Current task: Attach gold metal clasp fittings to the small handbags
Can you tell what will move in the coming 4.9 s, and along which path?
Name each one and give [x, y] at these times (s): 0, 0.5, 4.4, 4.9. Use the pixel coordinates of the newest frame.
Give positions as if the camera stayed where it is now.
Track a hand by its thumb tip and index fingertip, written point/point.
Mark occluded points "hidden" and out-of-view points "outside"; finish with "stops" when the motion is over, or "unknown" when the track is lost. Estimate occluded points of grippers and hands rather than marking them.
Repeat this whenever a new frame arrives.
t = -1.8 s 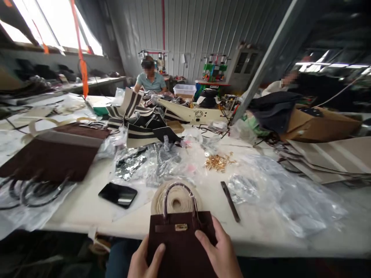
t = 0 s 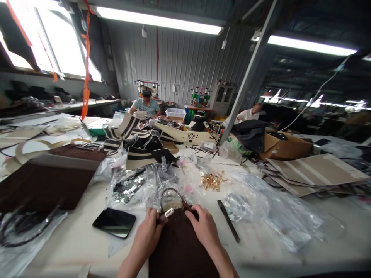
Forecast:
small dark brown handbag: [179, 247] [173, 243] hidden [179, 240]

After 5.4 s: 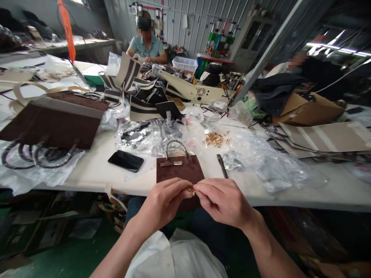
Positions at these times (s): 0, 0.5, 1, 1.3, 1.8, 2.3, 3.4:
gold clasp fitting: [191, 190] [193, 190] [195, 189] [194, 190] [193, 193] [192, 198] hidden
left hand: [189, 193]/[196, 192] [190, 191]/[198, 194] [196, 195]/[200, 192] [196, 195]/[200, 194] [193, 201]/[197, 195] [189, 201]/[194, 197] unknown
right hand: [201, 192]/[194, 193] [199, 187]/[195, 193] [201, 192]/[198, 189] [203, 194]/[199, 194] [201, 198]/[196, 191] [197, 202]/[194, 197] unknown

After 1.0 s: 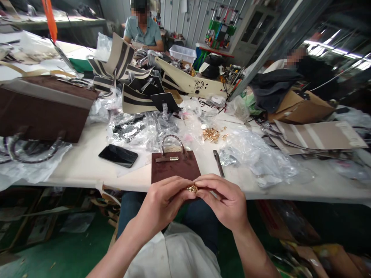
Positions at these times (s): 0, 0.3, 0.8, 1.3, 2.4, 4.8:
gold clasp fitting: [192, 188] [191, 188] [190, 192] [189, 197] hidden [188, 181]
left hand: [194, 194]/[198, 191] [194, 194]/[197, 193] [191, 201]/[195, 194] [186, 200]/[191, 196] unknown
right hand: [199, 191]/[196, 188] [200, 192]/[197, 193] [198, 196]/[194, 190] [195, 201]/[192, 196] unknown

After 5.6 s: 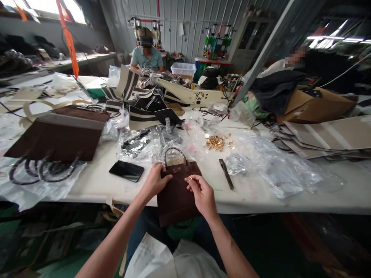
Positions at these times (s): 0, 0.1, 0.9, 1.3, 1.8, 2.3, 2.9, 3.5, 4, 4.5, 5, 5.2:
gold clasp fitting: [191, 178] [190, 178] [185, 180] [179, 172] [176, 174] [175, 174] [174, 175] [174, 175] [178, 178] stops
right hand: [191, 180]/[189, 179] [192, 179]/[190, 177] [186, 182]/[186, 179] [182, 172]/[181, 173] [181, 173]/[179, 175] [179, 175]/[178, 179] [180, 176]/[179, 182] [181, 172]/[183, 155] [182, 175]/[187, 169] [184, 174]/[185, 168] [183, 172]/[186, 165] [189, 167]/[190, 167]

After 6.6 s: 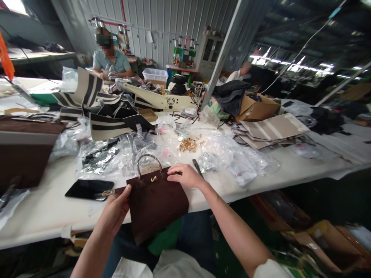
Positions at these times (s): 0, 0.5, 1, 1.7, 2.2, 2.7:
small dark brown handbag: [157, 204] [156, 203] [152, 203] [144, 210] [141, 213] [143, 213]
small gold metal piece: hidden hidden [190, 144] [137, 187] [133, 187] [131, 189]
left hand: [133, 187]/[135, 188] [132, 188]/[132, 191] [128, 187]/[131, 193] [122, 189]/[132, 194] [122, 190]/[131, 198] [123, 192]/[125, 209]
right hand: [168, 175]/[168, 175] [189, 151]/[194, 151] [187, 146]/[189, 145] [134, 191]/[138, 185] [132, 189]/[133, 189] [134, 189]/[132, 195]

